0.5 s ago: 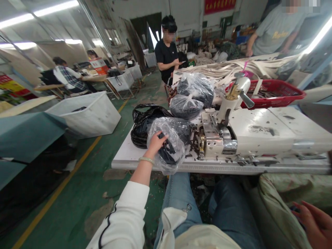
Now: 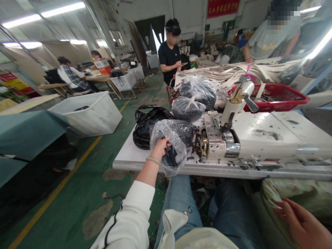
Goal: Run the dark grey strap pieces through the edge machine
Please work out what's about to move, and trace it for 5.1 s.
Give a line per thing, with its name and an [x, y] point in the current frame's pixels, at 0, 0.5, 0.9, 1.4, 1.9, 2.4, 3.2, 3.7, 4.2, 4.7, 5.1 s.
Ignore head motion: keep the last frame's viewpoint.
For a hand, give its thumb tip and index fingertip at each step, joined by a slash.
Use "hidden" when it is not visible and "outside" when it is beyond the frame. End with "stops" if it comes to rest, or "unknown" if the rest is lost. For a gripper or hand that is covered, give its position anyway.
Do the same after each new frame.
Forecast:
bunch of dark grey strap pieces: [169, 151] [154, 155] [176, 171] [198, 180] [200, 167] [200, 167] [179, 158] [178, 157] [180, 158] [185, 158] [186, 160]
dark grey strap piece: hidden hidden hidden [221, 165] [225, 165] [221, 171] [225, 166] [227, 142] [237, 140] [238, 166] [241, 173]
left hand: [172, 135]/[169, 140] [154, 142]/[156, 145] [173, 159]/[178, 158] [203, 171]/[202, 179] [210, 163]/[204, 166] [209, 165]/[203, 167] [188, 158]/[185, 161] [188, 159]/[183, 164] [189, 158]/[184, 164] [197, 161]/[191, 168] [200, 163]/[194, 171]
right hand: [282, 204]/[279, 202] [270, 199]/[265, 197] [209, 177]/[205, 162] [242, 157]/[239, 158] [242, 165]/[241, 166] [234, 168]/[231, 170] [226, 168]/[219, 166] [231, 143]/[228, 149] [241, 144]/[237, 150] [250, 176]/[244, 168] [246, 182]/[241, 175]

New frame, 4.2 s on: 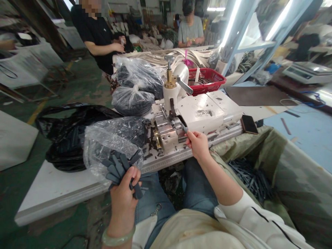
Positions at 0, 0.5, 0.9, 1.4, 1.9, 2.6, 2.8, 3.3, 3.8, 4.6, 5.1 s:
bunch of dark grey strap pieces: [123, 172] [130, 170] [132, 171] [131, 171] [131, 172] [132, 173] [138, 175] [165, 179] [146, 175] [138, 177] [139, 172]
dark grey strap piece: [184, 127] [188, 153] [191, 159] [179, 132] [186, 126] [201, 143] [244, 153] hidden hidden hidden hidden
dark grey strap piece: hidden hidden hidden hidden hidden hidden hidden [177, 173] [174, 167] [171, 172] [168, 164]
left hand: [137, 166]/[132, 176] [146, 165]/[142, 176] [150, 167]/[146, 178] [148, 169]/[143, 180] [147, 169]/[143, 179] [149, 170]/[144, 182] [154, 171]/[151, 183] [175, 178]/[172, 185] [160, 171]/[157, 168] [156, 175]/[155, 170] [157, 170]/[155, 173]
right hand: [187, 130]/[186, 137] [198, 158]/[193, 153] [196, 164]/[191, 160] [182, 131]/[183, 138] [190, 131]/[188, 135] [203, 146]/[201, 145] [243, 154]/[247, 154] [178, 171]/[174, 171] [187, 165]/[187, 173] [180, 177]/[179, 168] [174, 164]/[174, 174]

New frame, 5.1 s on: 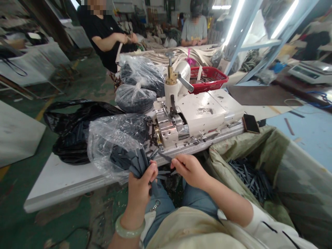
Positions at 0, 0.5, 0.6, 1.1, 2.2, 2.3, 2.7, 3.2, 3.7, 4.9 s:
bunch of dark grey strap pieces: [139, 165] [127, 167] [127, 166] [149, 169] [148, 171] [145, 170] [144, 172] [144, 172] [150, 170] [154, 171]
dark grey strap piece: [167, 158] [176, 126] [178, 126] hidden hidden hidden hidden hidden hidden hidden
dark grey strap piece: hidden hidden hidden hidden [171, 166] [170, 166] [174, 167] [176, 162] [176, 160] [174, 165]
left hand: [156, 163]/[154, 167] [145, 163]/[143, 165] [146, 162]/[144, 165] [162, 168]/[162, 168] [161, 173]/[157, 170] [158, 170]/[156, 168] [158, 170]/[154, 169] [159, 172]/[157, 163] [163, 169]/[159, 168] [168, 172]/[165, 172]
right hand: [173, 159]/[173, 168] [177, 127]/[178, 135] [180, 125]/[180, 133] [249, 146]/[260, 142] [184, 157]/[180, 158] [182, 162]/[180, 161] [177, 174]/[175, 163] [181, 164]/[179, 158] [179, 157]/[175, 152] [179, 153]/[184, 159]

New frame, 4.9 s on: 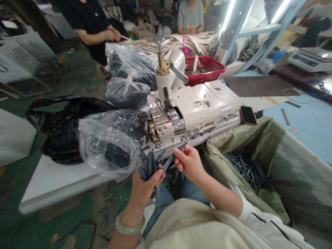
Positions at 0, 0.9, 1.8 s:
bunch of dark grey strap pieces: [149, 168] [148, 166] [133, 167]
dark grey strap piece: [169, 161] [171, 156] [171, 152]
left hand: [163, 169]/[161, 168] [161, 167]/[158, 168] [148, 166]/[147, 167]
right hand: [174, 149]/[180, 155] [174, 157]/[166, 153] [171, 146]/[172, 153]

